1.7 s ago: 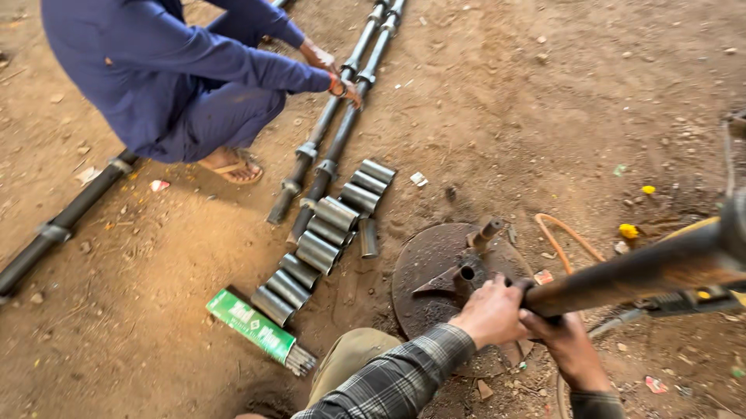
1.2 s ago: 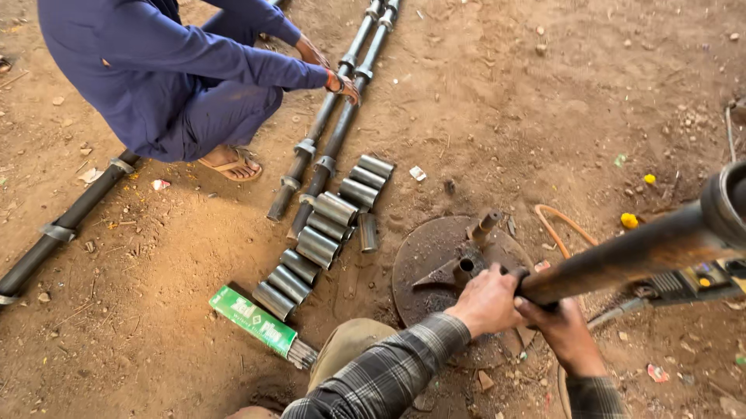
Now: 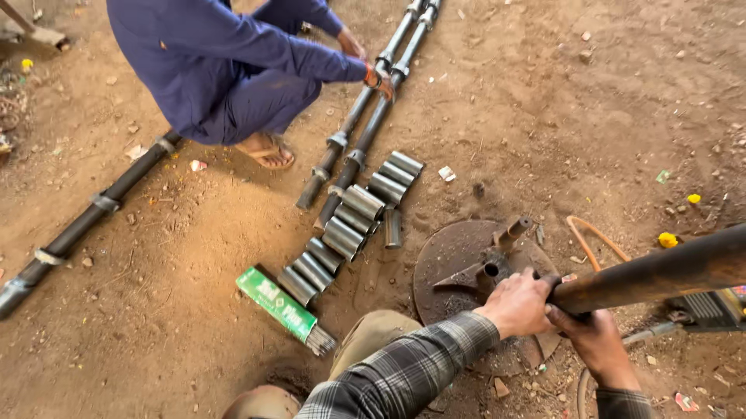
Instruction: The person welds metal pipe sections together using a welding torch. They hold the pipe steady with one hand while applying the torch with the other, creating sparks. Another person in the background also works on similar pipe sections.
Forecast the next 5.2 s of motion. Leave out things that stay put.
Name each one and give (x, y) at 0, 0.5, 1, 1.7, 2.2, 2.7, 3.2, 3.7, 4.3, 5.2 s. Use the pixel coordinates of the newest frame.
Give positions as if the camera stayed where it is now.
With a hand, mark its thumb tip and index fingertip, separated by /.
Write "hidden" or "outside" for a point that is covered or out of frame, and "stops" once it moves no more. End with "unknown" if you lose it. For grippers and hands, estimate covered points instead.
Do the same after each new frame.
long rusty steel pipe with collars: (653, 275) (660, 269) (656, 270) (655, 269) (680, 253) (672, 248) (635, 279) (642, 278) (631, 278) (631, 274)
left hand: (550, 319)/(553, 278) (547, 316)/(551, 273) (543, 302)/(542, 266) (544, 285)/(544, 283) (547, 279)/(544, 276) (545, 274)/(540, 276) (549, 278)/(545, 280) (550, 279)/(535, 285) (561, 272)/(553, 285) (558, 271)/(552, 278)
right hand: (549, 311)/(551, 299) (549, 310)/(556, 294) (557, 315)/(555, 298) (555, 316)/(552, 302) (555, 313)/(557, 295) (554, 307)/(560, 290) (551, 321)/(560, 294) (588, 308)/(582, 291) (602, 290)/(599, 281) (597, 287)/(594, 279)

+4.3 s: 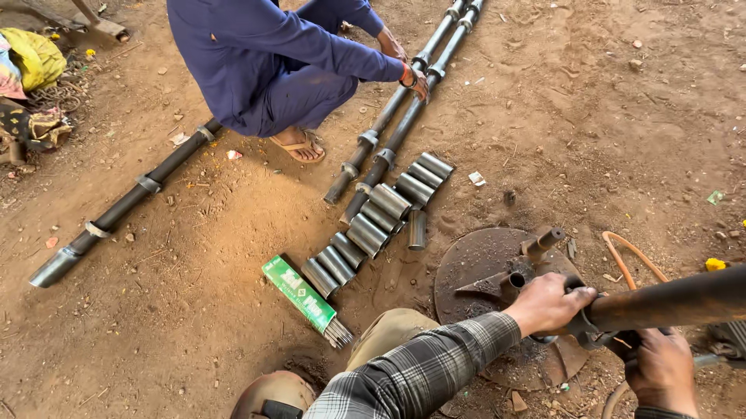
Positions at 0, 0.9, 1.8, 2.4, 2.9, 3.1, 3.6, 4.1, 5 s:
long rusty steel pipe with collars: (670, 303) (671, 298) (674, 303) (675, 295) (700, 293) (718, 291) (718, 286) (703, 294) (692, 295)
right hand: (636, 312)/(633, 303) (631, 309)/(627, 300) (632, 305)/(629, 300) (624, 309)/(618, 303) stops

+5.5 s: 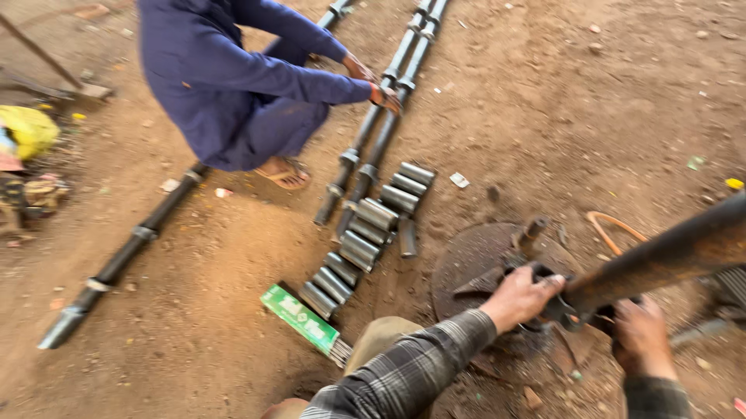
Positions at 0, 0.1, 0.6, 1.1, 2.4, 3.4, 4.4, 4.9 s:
long rusty steel pipe with collars: (659, 257) (639, 260) (612, 269) (693, 248) (683, 250) (679, 252) stops
right hand: (612, 289)/(605, 285) (605, 286)/(600, 284) (593, 288)/(586, 291) (612, 284)/(602, 280) (612, 282)/(600, 279) (613, 286)/(603, 282) (610, 282)/(603, 282) (604, 289)/(597, 285)

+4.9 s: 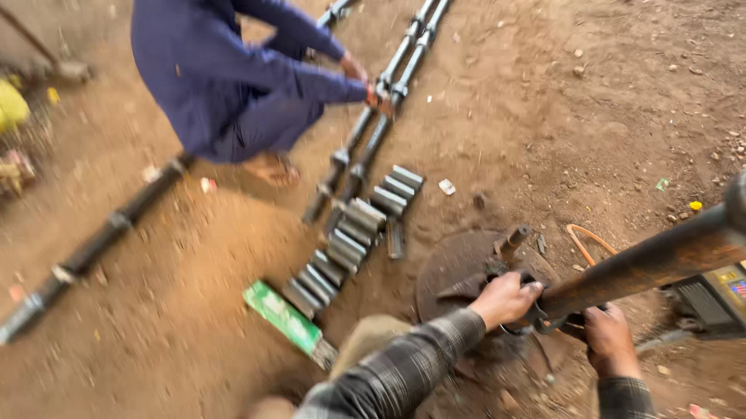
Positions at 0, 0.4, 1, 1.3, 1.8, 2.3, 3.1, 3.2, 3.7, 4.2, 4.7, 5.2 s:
long rusty steel pipe with collars: (647, 264) (641, 265) (643, 267) (642, 268) (642, 267) (642, 268) (654, 259) stops

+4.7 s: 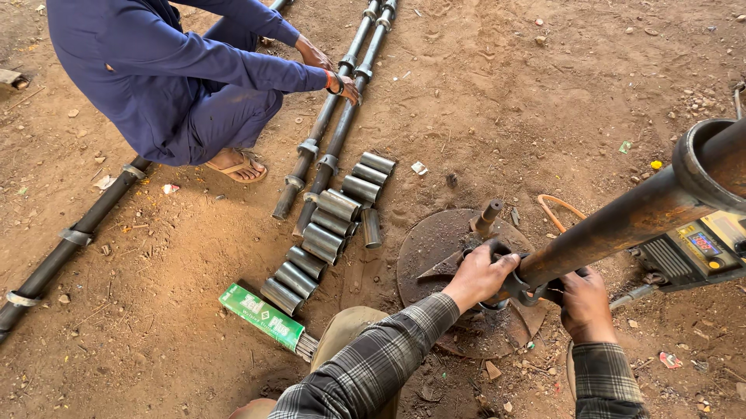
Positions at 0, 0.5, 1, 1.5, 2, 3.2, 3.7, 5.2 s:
long rusty steel pipe with collars: (622, 221) (620, 223) (624, 218) (624, 218) (631, 211) (612, 231) (580, 244) (606, 231)
left hand: (515, 256)/(508, 255) (514, 258)/(507, 259) (514, 256)/(507, 258) (515, 256)/(508, 259) (518, 255)/(512, 255) (518, 255)/(509, 256) (519, 253)/(496, 245) (522, 253)/(513, 253)

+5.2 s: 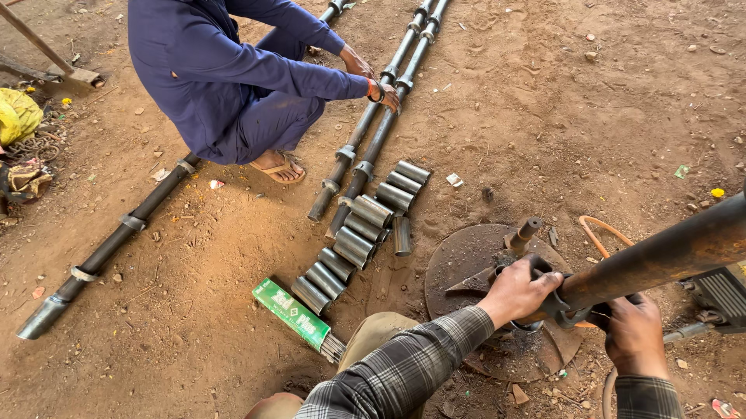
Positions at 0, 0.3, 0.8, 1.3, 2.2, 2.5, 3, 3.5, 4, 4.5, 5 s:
long rusty steel pipe with collars: (655, 260) (656, 258) (655, 259) (653, 261) (657, 258) (656, 258) (655, 260) (638, 276) (640, 274) (636, 274) (657, 242)

